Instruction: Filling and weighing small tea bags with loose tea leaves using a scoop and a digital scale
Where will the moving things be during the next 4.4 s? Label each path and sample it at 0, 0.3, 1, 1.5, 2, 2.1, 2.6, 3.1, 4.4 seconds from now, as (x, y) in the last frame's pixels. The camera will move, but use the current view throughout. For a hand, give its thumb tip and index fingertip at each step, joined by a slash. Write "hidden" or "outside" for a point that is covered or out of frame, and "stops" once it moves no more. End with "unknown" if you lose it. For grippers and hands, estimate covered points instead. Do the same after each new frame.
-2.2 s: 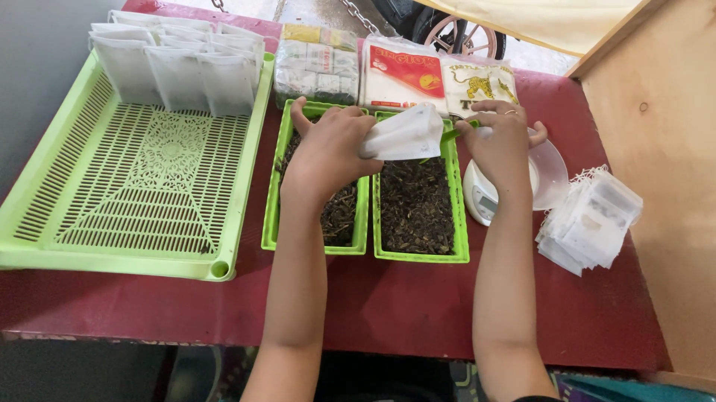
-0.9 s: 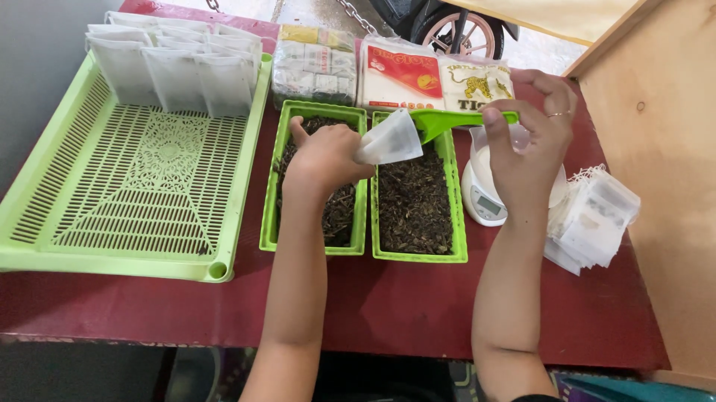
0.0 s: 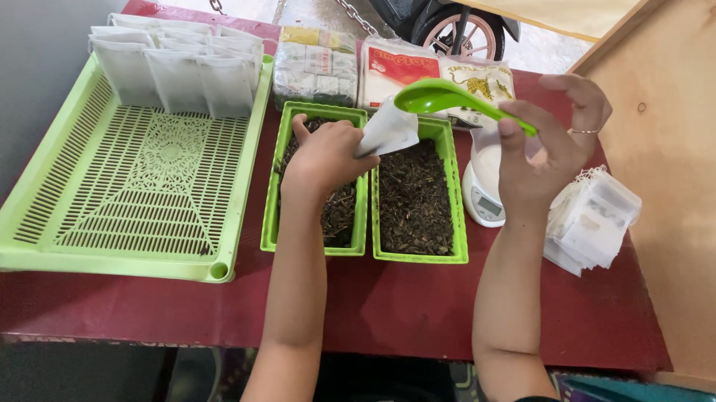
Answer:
white drawstring tea bag: (388, 130) (389, 132) (408, 121) (426, 125) (424, 124) (423, 129) (418, 99) (431, 91) (450, 106)
green plastic scoop: (456, 100) (455, 122) (430, 157) stops
left hand: (376, 158)/(352, 161) (372, 160)/(355, 152) (387, 148)/(374, 132) (400, 153)/(392, 127) (413, 175)/(394, 134) (417, 170)/(407, 144) (415, 155)/(408, 134) (406, 144)/(403, 138) (410, 144)/(415, 135)
right hand: (508, 118)/(500, 101) (482, 110)/(489, 115) (419, 156)/(428, 129) (445, 134)/(445, 125) (455, 120)/(453, 127) (451, 124)/(448, 127) (432, 140)/(436, 133) (432, 140)/(437, 130) (444, 133)/(440, 119)

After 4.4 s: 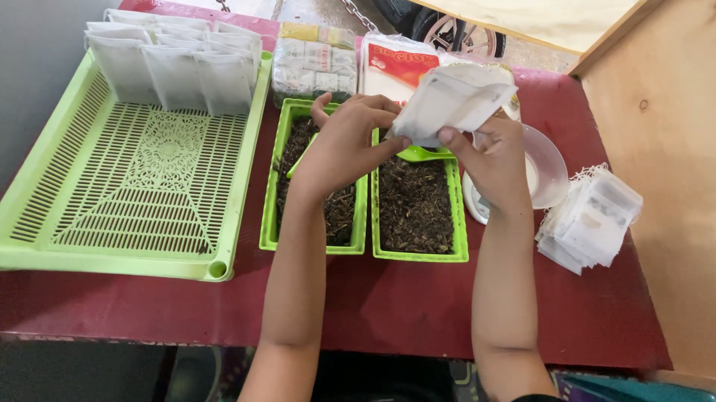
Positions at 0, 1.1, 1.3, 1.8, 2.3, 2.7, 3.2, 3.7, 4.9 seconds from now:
white drawstring tea bag: (450, 104) (439, 111) (444, 108) (460, 131) (437, 123) (431, 142) (433, 141) (421, 147) (417, 142)
left hand: (410, 143)/(414, 133) (422, 130)/(421, 122) (431, 127)/(421, 127) (430, 162)/(427, 148) (425, 164)/(414, 144) (411, 154)/(404, 151) (433, 133)/(421, 125) (417, 122)/(417, 120) (418, 121)/(410, 124)
right hand: (444, 131)/(440, 116) (427, 132)/(429, 122) (430, 129)/(432, 124) (420, 144)/(433, 98) (428, 122)/(425, 107) (437, 128)/(436, 120) (427, 128)/(438, 121) (446, 129)/(435, 117) (443, 120)/(442, 118)

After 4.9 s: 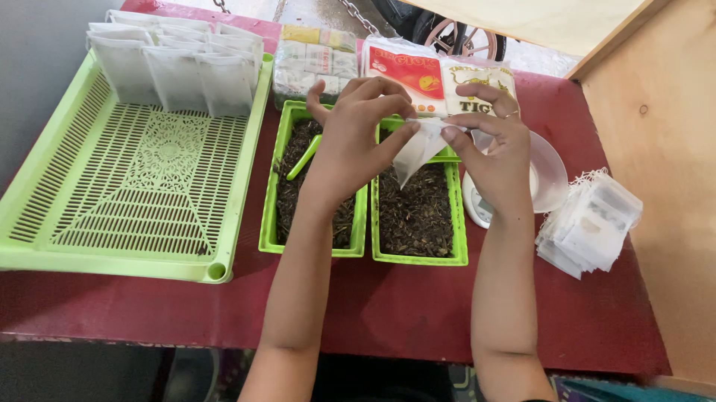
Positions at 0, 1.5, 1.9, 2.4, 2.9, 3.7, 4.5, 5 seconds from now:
white drawstring tea bag: (418, 146) (403, 135) (401, 134) (403, 135) (401, 133) (403, 137) stops
green plastic scoop: (443, 159) (443, 159) (433, 159) (423, 160) (432, 154) (446, 144) (453, 127) (447, 139)
left hand: (419, 126)/(411, 128) (387, 170)/(373, 144) (383, 170)/(369, 147) (385, 165)/(371, 143) (383, 163)/(368, 139) (386, 166)/(371, 142) stops
right hand: (444, 125)/(443, 123) (448, 126)/(455, 120) (458, 161)/(459, 156) (441, 134)/(441, 128) (442, 136)/(441, 130) (457, 135)/(459, 135) (454, 127)/(453, 122) (444, 142)/(440, 140)

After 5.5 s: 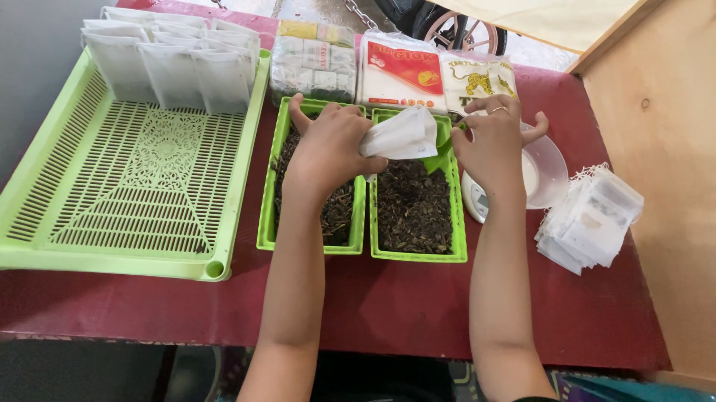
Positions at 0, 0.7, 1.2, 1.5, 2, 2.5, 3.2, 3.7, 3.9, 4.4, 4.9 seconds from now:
green plastic scoop: (444, 152) (444, 133) (446, 135) (449, 127) (448, 132) (454, 128) (456, 116) (456, 115) (457, 115) (459, 112) (469, 108)
left hand: (382, 163)/(368, 139) (383, 164)/(369, 142) (385, 165)/(370, 142) (382, 165)/(370, 141) (383, 166)/(368, 139) (370, 167)/(349, 150) (376, 180)/(360, 187) (391, 171)/(362, 170) stops
right hand: (460, 133)/(458, 133) (448, 134)/(445, 130) (457, 126)/(458, 126) (448, 129)/(445, 129) (460, 123)/(462, 122) (492, 111)/(492, 113) (502, 101)/(493, 104) (501, 109)/(494, 104) (504, 107)/(495, 105) (508, 105)/(500, 104) (526, 92)/(517, 95)

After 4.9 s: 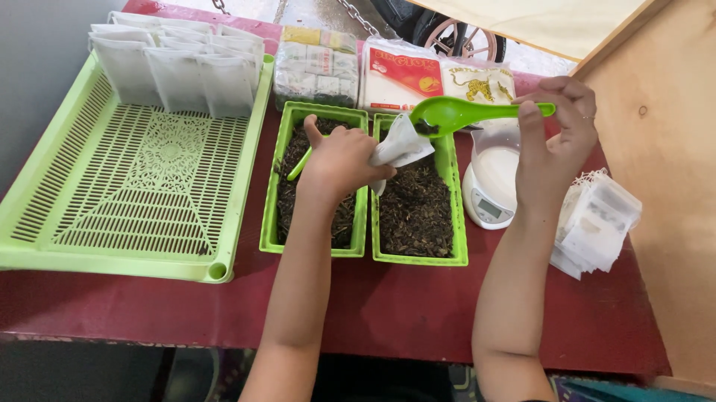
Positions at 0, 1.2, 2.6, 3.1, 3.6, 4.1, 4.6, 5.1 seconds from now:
white drawstring tea bag: (401, 146) (402, 135) (443, 119) (447, 99) (443, 101) (431, 114) (436, 91) (435, 104)
green plastic scoop: (471, 113) (439, 153) hidden (440, 157) stops
left hand: (393, 170)/(364, 172) (393, 162)/(372, 153) (429, 166)/(412, 147) (419, 143)/(416, 129) (418, 144)/(416, 137) (417, 156)/(409, 143) (431, 130)/(422, 122) (411, 115)/(412, 102)
right hand: (527, 97)/(517, 100) (455, 134)/(469, 118) (473, 117)/(468, 118) (429, 143)/(430, 119) (424, 142)/(426, 119) (425, 145)/(427, 124) (433, 133)/(434, 114) (441, 140)/(445, 120)

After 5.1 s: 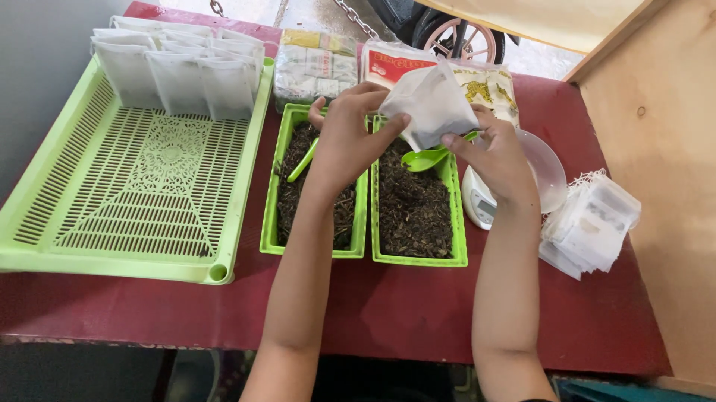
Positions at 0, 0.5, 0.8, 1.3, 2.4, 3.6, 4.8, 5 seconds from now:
white drawstring tea bag: (432, 106) (417, 103) (415, 103) (421, 105) (436, 151) (439, 154) (409, 150) (419, 149)
left hand: (408, 117)/(409, 104) (409, 119)/(410, 104) (409, 123)/(406, 111) (410, 131)/(406, 111) (397, 151)/(390, 154) (403, 147)/(400, 159) (410, 109)/(411, 112) (414, 106)/(412, 110)
right hand: (438, 142)/(442, 122) (428, 126)/(422, 118) (429, 127)/(417, 116) (427, 133)/(423, 123) (455, 168)/(462, 151) (461, 165)/(465, 154) (419, 160)/(418, 134) (412, 160)/(416, 138)

